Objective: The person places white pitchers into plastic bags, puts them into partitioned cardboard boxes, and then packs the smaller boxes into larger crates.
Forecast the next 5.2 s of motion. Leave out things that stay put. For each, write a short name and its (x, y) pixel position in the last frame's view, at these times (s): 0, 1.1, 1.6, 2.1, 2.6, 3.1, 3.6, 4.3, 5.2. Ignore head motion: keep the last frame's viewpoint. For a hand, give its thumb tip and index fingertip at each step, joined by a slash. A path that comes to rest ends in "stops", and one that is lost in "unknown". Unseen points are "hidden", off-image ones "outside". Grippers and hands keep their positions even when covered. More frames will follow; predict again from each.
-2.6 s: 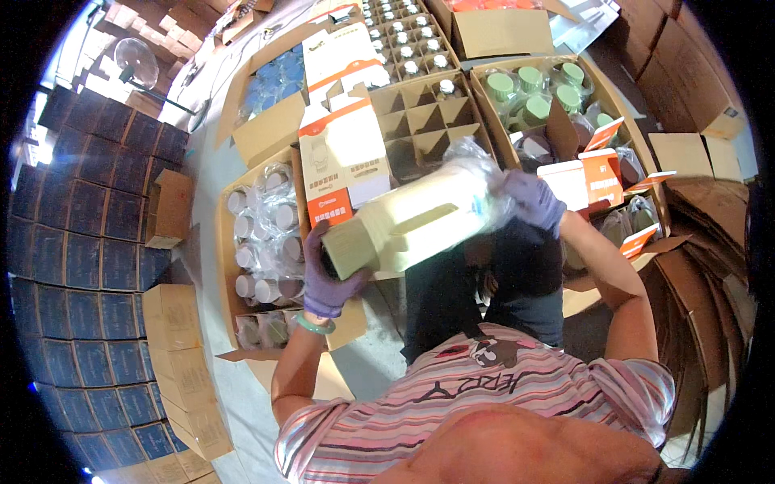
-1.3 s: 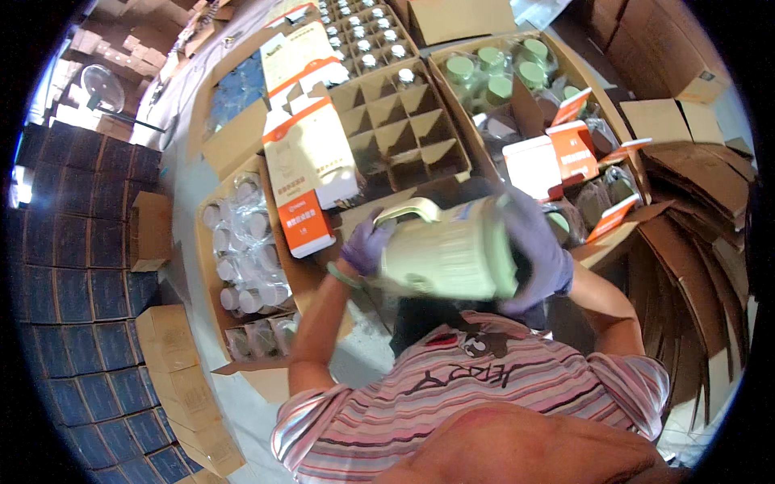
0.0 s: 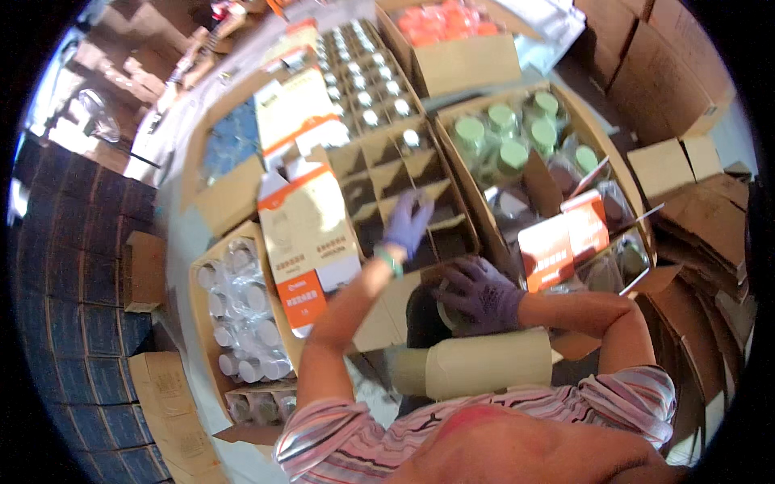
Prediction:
pale green pitcher: (478, 367) (478, 367) (478, 367) (478, 367) (475, 351) (476, 371) (459, 376) (395, 367) (427, 333)
green round pitcher base cap: (458, 305) (461, 282) (463, 328) (470, 324) (476, 319) (476, 319) (476, 319) (475, 319) (478, 332)
silver glass flask liner: (411, 142) (399, 145) (397, 283) (478, 349) (604, 312) hidden hidden (400, 376) hidden
left hand: (427, 209)/(421, 200) (376, 158)/(357, 146) (378, 325)/(386, 294) (408, 405)/(410, 361) (416, 411)/(408, 375) (410, 402)/(394, 369) (378, 380)/(386, 363) (344, 378)/(361, 360) (351, 362)/(376, 347)
right hand: (460, 329)/(438, 292) (463, 301)/(448, 264) (472, 359)/(461, 322) (545, 341)/(535, 281) (647, 329)/(634, 311) (542, 400)/(552, 352) (529, 409)/(532, 361) (487, 339)/(471, 288) (489, 370)/(457, 305)

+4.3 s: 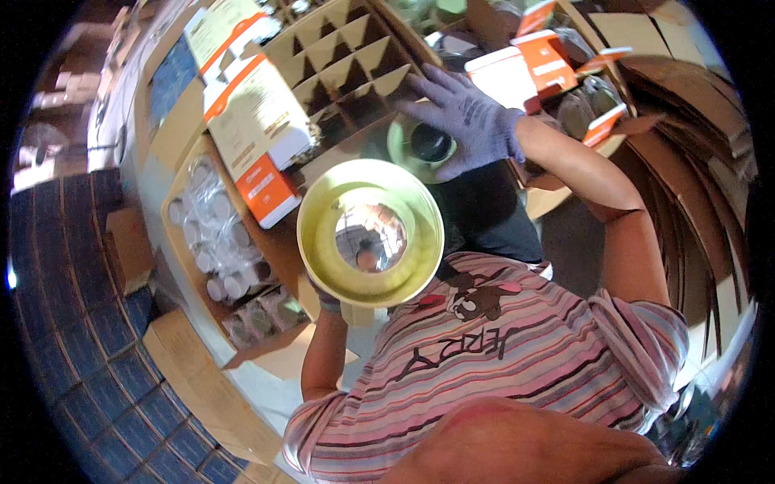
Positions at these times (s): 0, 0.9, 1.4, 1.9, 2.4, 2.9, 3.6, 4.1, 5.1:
pale green pitcher: (369, 236) (387, 181) (384, 190) (384, 179) (389, 179) (396, 185) (398, 178) (396, 178) (385, 182)
green round pitcher base cap: (426, 142) (412, 125) (418, 143) (442, 120) (457, 130) (486, 146) (511, 157) (494, 148) (457, 136)
left hand: (314, 253)/(329, 231) (313, 229)/(336, 207) (305, 231)/(327, 212) (288, 232)/(307, 208) (288, 231)/(299, 204) (286, 221)/(313, 195) (286, 217)/(296, 182) (295, 236)/(269, 193) (321, 244)/(296, 215)
right hand: (445, 162)/(410, 105) (442, 176)/(368, 86) (444, 196)/(385, 95) (429, 112)/(408, 69) (494, 51)/(449, 23) (476, 152)/(441, 92) (498, 160)/(456, 99) (548, 54)/(487, 27) (490, 61)/(476, 39)

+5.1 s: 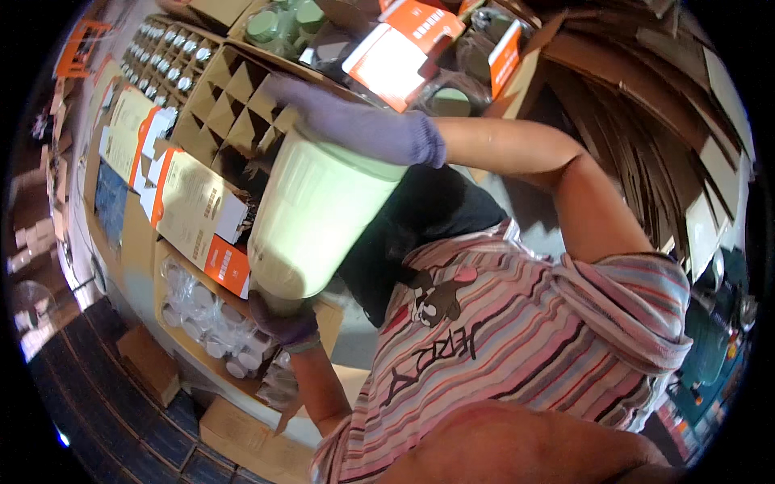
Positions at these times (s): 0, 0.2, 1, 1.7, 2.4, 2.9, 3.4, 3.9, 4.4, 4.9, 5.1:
pale green pitcher: (317, 215) (314, 208) (309, 201) (307, 241) (326, 315) (311, 261) (241, 268) (220, 287) (239, 275) (289, 272) (332, 265)
green round pitcher base cap: (351, 148) (345, 138) (364, 120) (322, 232) (336, 313) (375, 187) (244, 190) (195, 219) (219, 204) (296, 194) (361, 198)
clear plastic bag: hidden hidden hidden hidden hidden hidden hidden (341, 142) (363, 202) (352, 180) (345, 172)
left hand: (285, 299)/(254, 282) (250, 309)/(249, 280) (231, 329)/(217, 303) (254, 287)/(266, 258) (272, 288)/(277, 267) (272, 278)/(272, 258) (226, 377)/(213, 345) (225, 375)/(215, 342) (236, 360)/(226, 339) (283, 369)/(267, 357) (280, 359)/(278, 338)
right hand: (345, 59)/(326, 43) (318, 67)/(296, 55) (370, 146)/(316, 76) (361, 204)/(322, 229) (305, 268)/(289, 253) (373, 194)/(362, 195) (409, 238)/(414, 227) (365, 51)/(353, 56) (396, 192)/(381, 166) (361, 218)/(349, 200) (360, 190)/(350, 183)

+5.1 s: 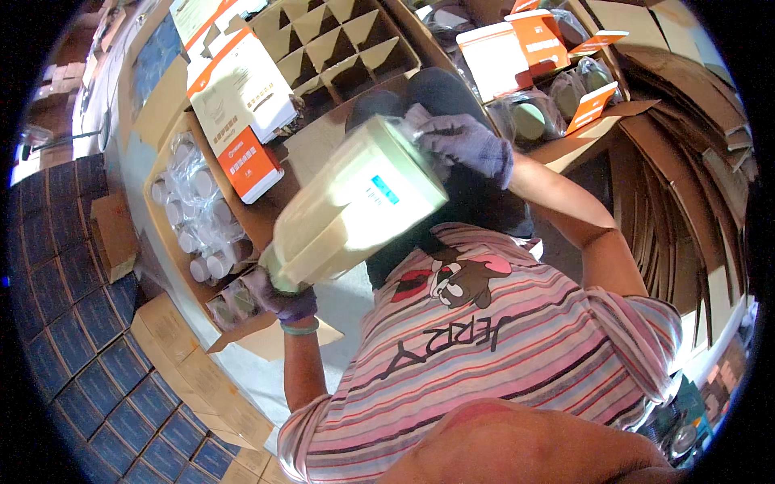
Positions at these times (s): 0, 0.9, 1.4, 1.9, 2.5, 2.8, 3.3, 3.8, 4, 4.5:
pale green pitcher: (354, 206) (365, 163) (361, 129) (350, 100) (422, 170) (427, 173) (416, 163) stops
green round pitcher base cap: (412, 157) (419, 97) (409, 62) (367, 12) hidden hidden hidden hidden hidden hidden
clear plastic bag: (418, 123) (402, 118) (378, 111) (365, 118) (416, 180) (412, 189) (403, 178) (399, 185) (407, 186) (407, 186)
orange and white product box: (240, 106) (240, 106) (240, 106) (240, 106) (240, 106) (240, 106) (242, 106) (219, 109) (164, 73) (299, 7)
left hand: (260, 276)/(266, 255) (294, 249)/(288, 233) (301, 218)/(277, 206) (315, 183)/(275, 167) (429, 175)/(421, 122) (313, 120)/(278, 97) (317, 148)/(296, 121) (240, 132)/(239, 122) (156, 173)/(153, 160) (185, 149)/(203, 141)
right hand: (424, 146)/(416, 136) (396, 194)/(402, 183) (381, 206)/(376, 203) (399, 259)/(381, 258) (402, 260)/(368, 256) (431, 270)/(425, 261) (396, 222)/(366, 200) (413, 171)/(390, 151) (401, 78)/(384, 55) outside

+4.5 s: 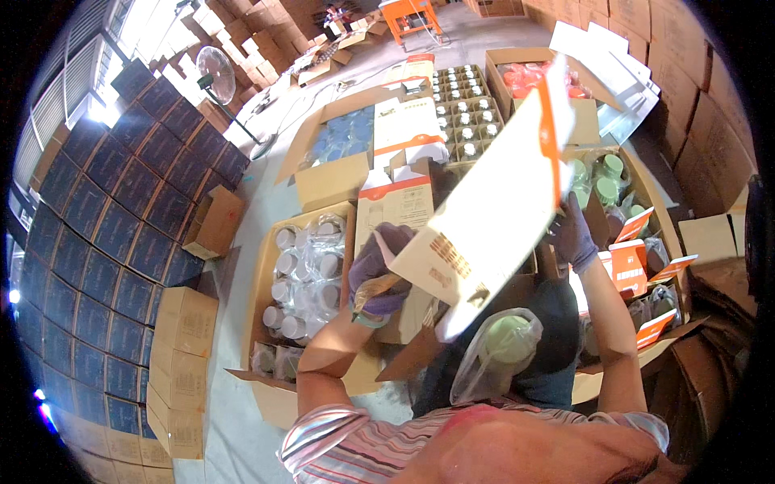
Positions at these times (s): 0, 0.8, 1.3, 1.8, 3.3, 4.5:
orange and white product box: (490, 206) (485, 210) (484, 238) (511, 218) (500, 233) (502, 202)
left hand: (390, 249)/(400, 253) (446, 156)/(425, 143) (463, 179)/(434, 143) (470, 217)/(473, 174) (476, 215)/(460, 204) (478, 216)/(448, 179)
right hand: (574, 196)/(552, 199) (543, 266)/(542, 242) (530, 283)/(514, 263) (543, 178)/(544, 180) (513, 246)/(503, 225) (541, 237)/(557, 177)

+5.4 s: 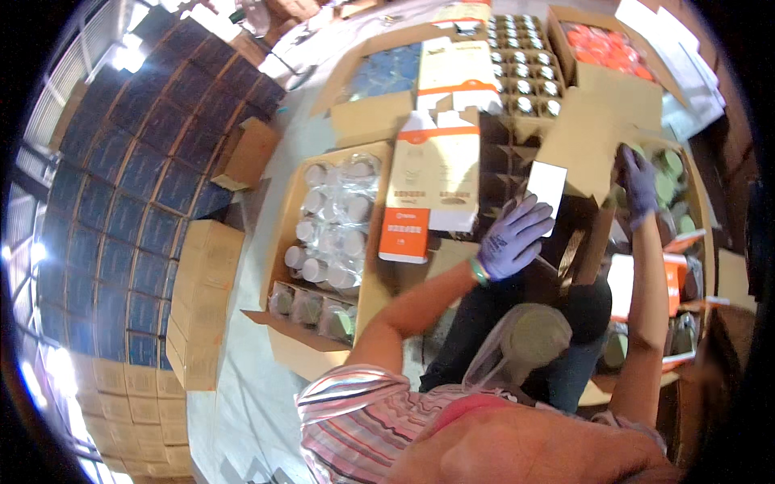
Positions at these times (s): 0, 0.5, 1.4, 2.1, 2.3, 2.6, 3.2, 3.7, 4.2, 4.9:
pale green pitcher: (530, 339) (530, 339) (527, 339) (597, 269) (553, 191) (563, 186) (519, 190) (564, 188) (612, 203) (606, 202)
clear plastic bag: (511, 348) (511, 348) (517, 345) (604, 290) (553, 225) (565, 204) (511, 203) (566, 194) (611, 198) (603, 199)
orange and white product box: (579, 200) (556, 200) (536, 193) (541, 166) (500, 116) (512, 174) (544, 201) (543, 214) (578, 222) (565, 211)
left hand: (530, 247)/(546, 218) (535, 251)/(551, 225) (542, 246)/(552, 220) (548, 242)/(562, 222) (550, 236)/(557, 214) (538, 247)/(541, 226) (556, 226)/(557, 223) (577, 243)/(577, 229) (339, 268)/(335, 266) (343, 282)/(345, 279)
right hand: (620, 152)/(615, 159) (574, 214)/(590, 186) (508, 385)/(519, 374) (630, 287)/(642, 262) (629, 158)/(625, 145) (600, 176)/(602, 163) (546, 206)/(531, 167) (602, 215)/(585, 212) (624, 237)/(617, 228) (618, 231)/(615, 209)

